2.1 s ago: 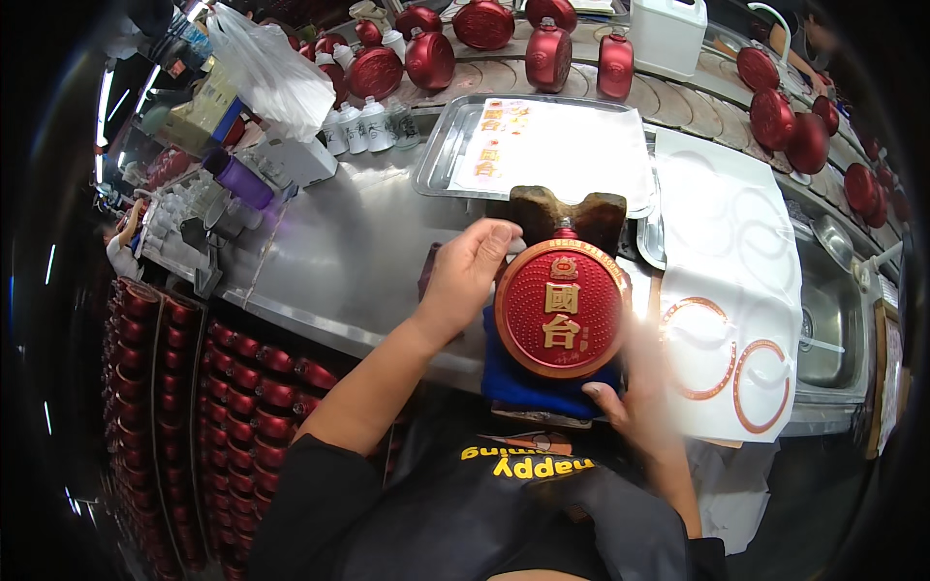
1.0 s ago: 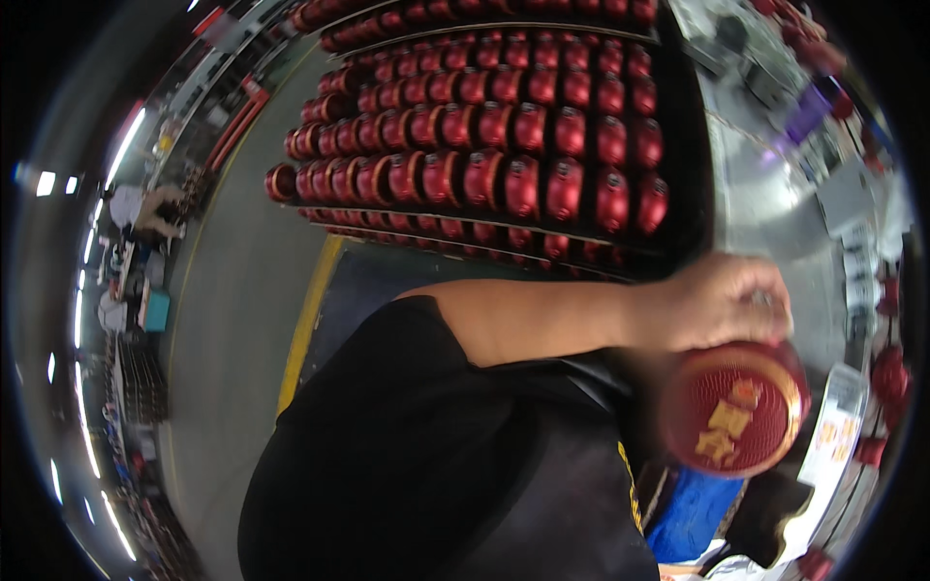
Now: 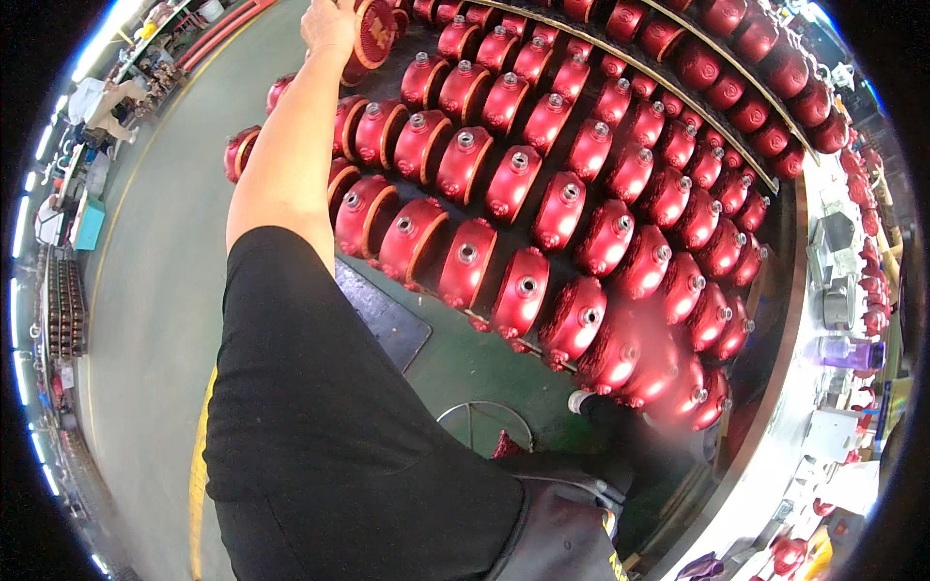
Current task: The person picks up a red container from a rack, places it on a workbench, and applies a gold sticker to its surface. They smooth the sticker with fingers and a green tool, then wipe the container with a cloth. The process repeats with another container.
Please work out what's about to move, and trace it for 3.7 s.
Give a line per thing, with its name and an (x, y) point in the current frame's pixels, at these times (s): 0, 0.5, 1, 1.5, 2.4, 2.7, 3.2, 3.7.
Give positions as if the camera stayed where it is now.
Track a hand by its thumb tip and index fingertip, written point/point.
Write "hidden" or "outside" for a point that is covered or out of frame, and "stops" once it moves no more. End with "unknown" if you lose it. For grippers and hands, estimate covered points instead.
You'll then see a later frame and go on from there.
red round bottle with gold label and ring: (368, 33) (380, 61) (389, 76) (380, 73) hidden hidden hidden hidden
left hand: outside (365, 32)/(354, 35) (390, 50)/(378, 49) (400, 31)/(381, 29) outside outside outside outside
right hand: (645, 475)/(655, 465) (643, 455)/(652, 449) (643, 451)/(649, 444) (645, 449)/(651, 440) outside outside outside outside

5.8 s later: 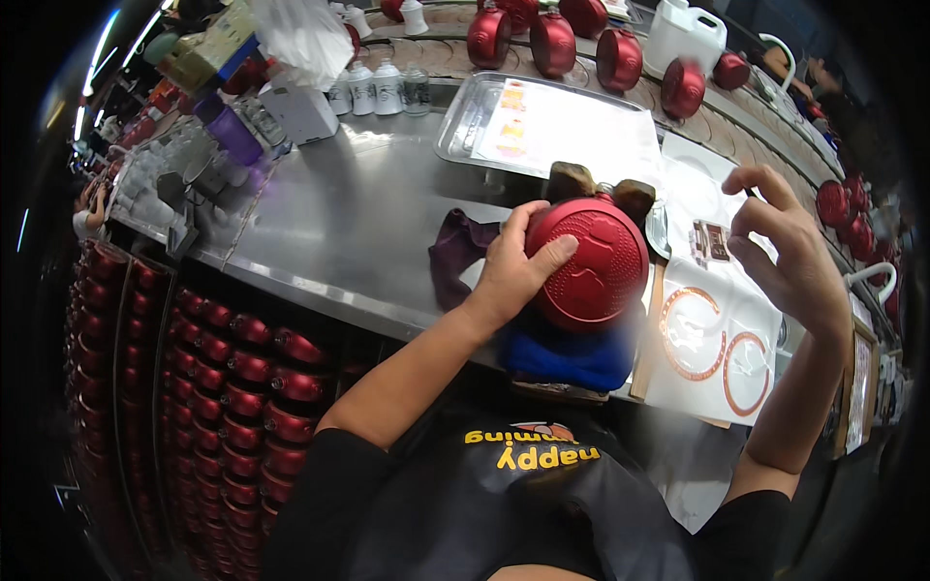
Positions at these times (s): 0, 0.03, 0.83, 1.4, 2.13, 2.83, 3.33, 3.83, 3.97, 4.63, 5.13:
red round bottle: (586, 263) (586, 262) (592, 258) (600, 278) (587, 268) stops
gold character label sticker: (708, 243) (707, 250) (638, 249) (652, 241) (700, 245) (602, 274) (596, 274) stops
left hand: (568, 242)/(548, 208) (568, 239)/(546, 206) (598, 282)/(550, 208) (635, 238)/(637, 232) (572, 248)/(549, 209) (588, 285)/(542, 208) (580, 303)/(543, 205) (587, 309)/(545, 206) (585, 305)/(545, 208) (587, 296)/(546, 209) (590, 252)/(549, 206)
right hand: (745, 245)/(755, 238) (739, 249)/(750, 241) (667, 225)/(671, 222) (684, 233)/(690, 216) (707, 228)/(713, 228) (621, 253)/(629, 245) (616, 244)/(624, 235) (613, 246)/(623, 237) (611, 245)/(623, 237) (614, 250)/(622, 239) (627, 230)/(637, 223)

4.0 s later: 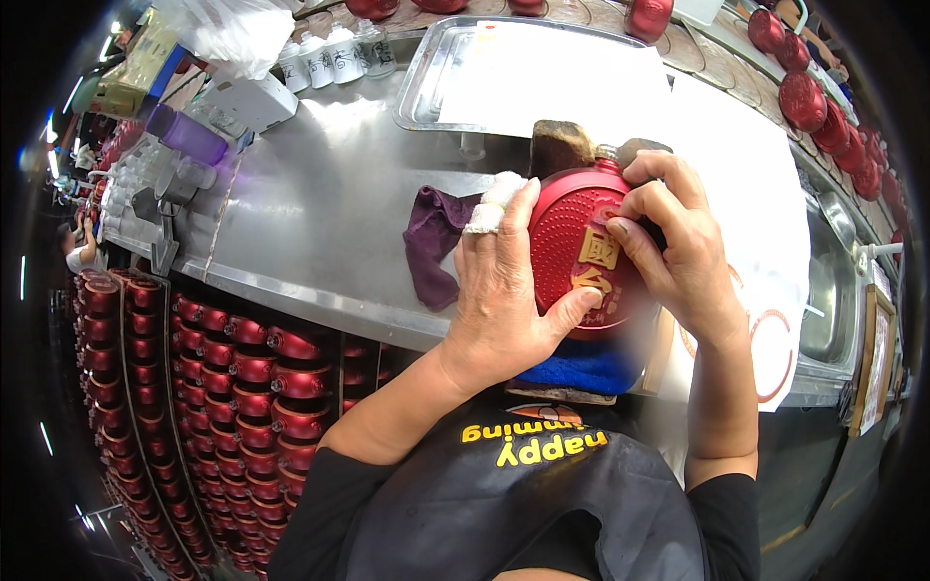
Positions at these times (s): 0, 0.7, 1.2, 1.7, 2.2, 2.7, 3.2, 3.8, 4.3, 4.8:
red round bottle: (590, 251) (590, 253) (592, 252) (589, 252) (588, 251) (586, 250) (591, 250) (579, 246) (571, 245) (569, 245)
orange-gold ring sticker: (715, 321) (715, 321) (715, 321) (715, 321) (715, 321) (715, 321) (715, 321) (715, 321) (715, 321) (738, 282)
small green scraper: hidden hidden hidden hidden (616, 189) (652, 238) (615, 295) hidden hidden hidden
left hand: (588, 296)/(530, 181) (589, 286)/(531, 182) (591, 234)/(536, 176) (597, 217)/(548, 168) (582, 237)/(543, 146) (569, 354)/(601, 332) (561, 331)/(504, 249) (541, 324)/(488, 245) stops
right hand: (617, 223)/(633, 215) (622, 228)/(631, 217) (638, 204)/(650, 196) (637, 216)/(650, 208) (638, 226)/(632, 202) (654, 273)/(660, 256) (621, 317)/(624, 315) (749, 291)/(727, 262) (711, 249)/(710, 215) (716, 231)/(717, 224)

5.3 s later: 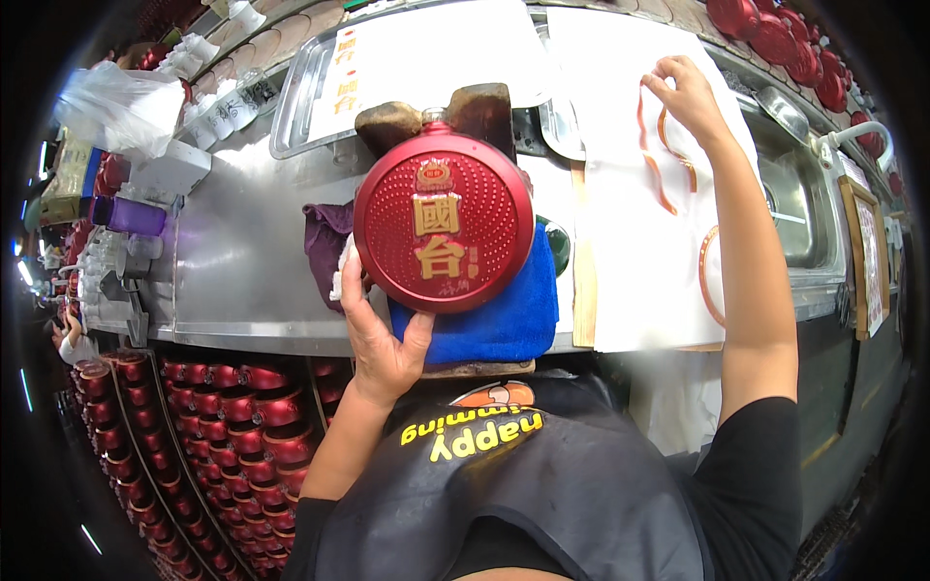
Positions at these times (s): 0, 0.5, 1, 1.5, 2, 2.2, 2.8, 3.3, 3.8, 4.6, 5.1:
orange-gold ring sticker: (666, 142) (668, 79) (836, 325) (440, 361) (290, 164) (308, 142) (342, 134) (344, 134) (340, 122) stops
left hand: (433, 307)/(351, 251) (508, 255)/(508, 173) (635, 196)/(647, 192) (524, 228)/(537, 228) (406, 172)/(388, 185) (409, 157)/(390, 172) (398, 160)/(382, 173) (395, 166)/(379, 176) (431, 187)/(432, 136) stops
right hand: (645, 81)/(655, 83) (686, 66)/(696, 70) (705, 187)/(699, 178) (585, 224)/(601, 218) (496, 160)/(518, 162) (501, 148)/(514, 152) (501, 194)/(477, 146) (489, 197)/(462, 141) (491, 200)/(476, 145) (489, 199)/(478, 149) (485, 195)/(473, 147)

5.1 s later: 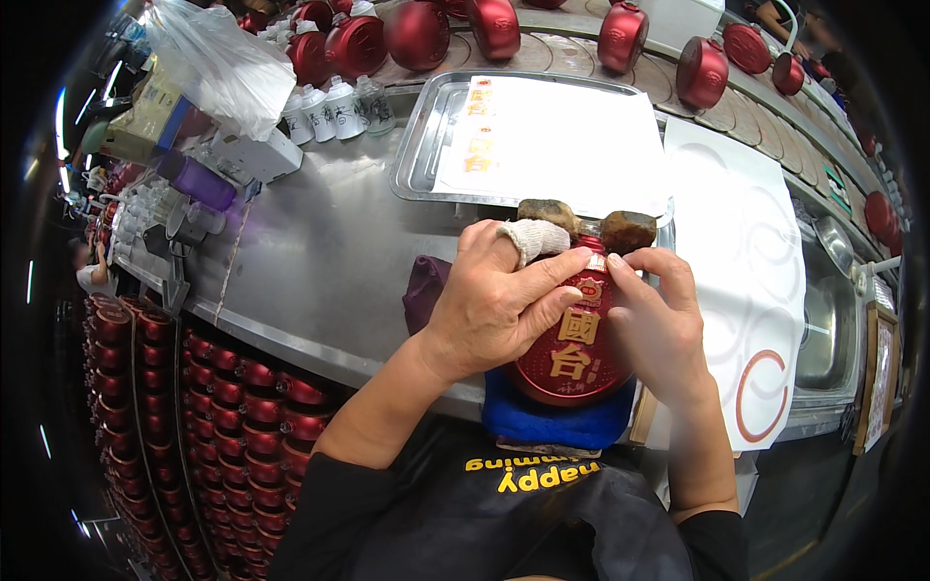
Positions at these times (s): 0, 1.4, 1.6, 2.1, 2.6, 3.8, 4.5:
red round bottle: (571, 327) (571, 327) (571, 327) (554, 328) (554, 327) (559, 327) (546, 332)
orange-gold ring sticker: (593, 264) (578, 264) (562, 264) (536, 286) (538, 286) (548, 276) (538, 286)
left hand: (576, 296)/(584, 254) (560, 299)/(562, 254) (547, 308)/(540, 268) (516, 284)/(510, 279) (516, 329)/(511, 271) (528, 281)/(541, 246) (520, 344)/(512, 267)
right hand: (608, 308)/(613, 265) (605, 308)/(605, 258) (602, 309)/(596, 256) (587, 310)/(565, 259) (587, 309)/(561, 263) (590, 307)/(562, 260) (593, 304)/(564, 260)

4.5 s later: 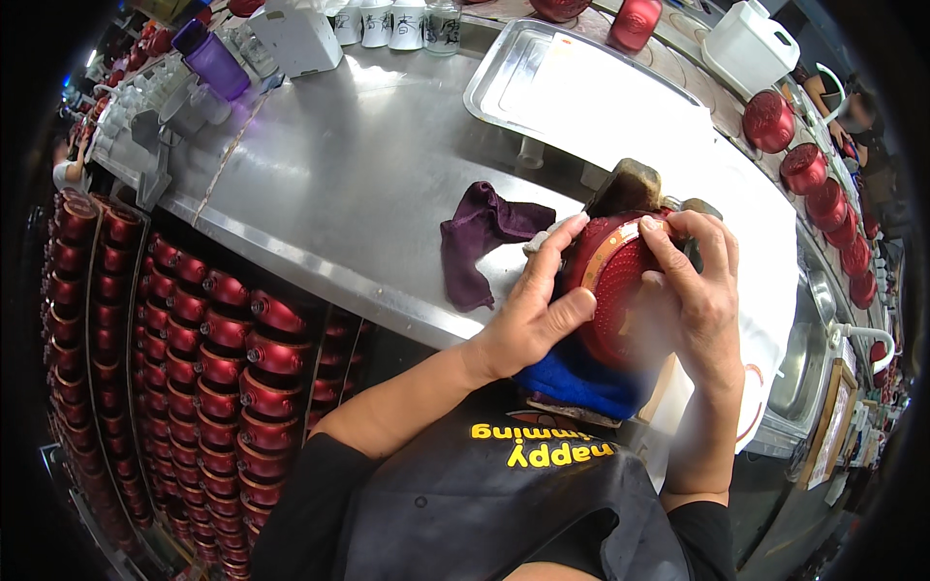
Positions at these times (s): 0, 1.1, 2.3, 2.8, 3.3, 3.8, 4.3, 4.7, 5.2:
red round bottle: (618, 290) (646, 290) (673, 301) (673, 301) (673, 301) (673, 301) (673, 301) (655, 294) (650, 297)
orange-gold ring sticker: (610, 244) (667, 238) (686, 292) (680, 303) (639, 278) (655, 309) (632, 283) (620, 282) (619, 283)
left hand: (588, 297)/(577, 220) (639, 316)/(645, 228) (672, 326)/(700, 256) (673, 331)/(693, 264) (666, 411)/(670, 352) (671, 356)/(690, 296) (651, 396)/(653, 352) (625, 364)/(641, 343) (599, 360)/(609, 357)
right hand: (652, 275)/(648, 226) (680, 294)/(692, 253) (680, 326)/(677, 335) (660, 354)/(662, 351) (668, 387)/(670, 375) (636, 379)/(649, 364) (626, 414)/(629, 397) (657, 361)/(677, 319) (652, 366)/(669, 323)

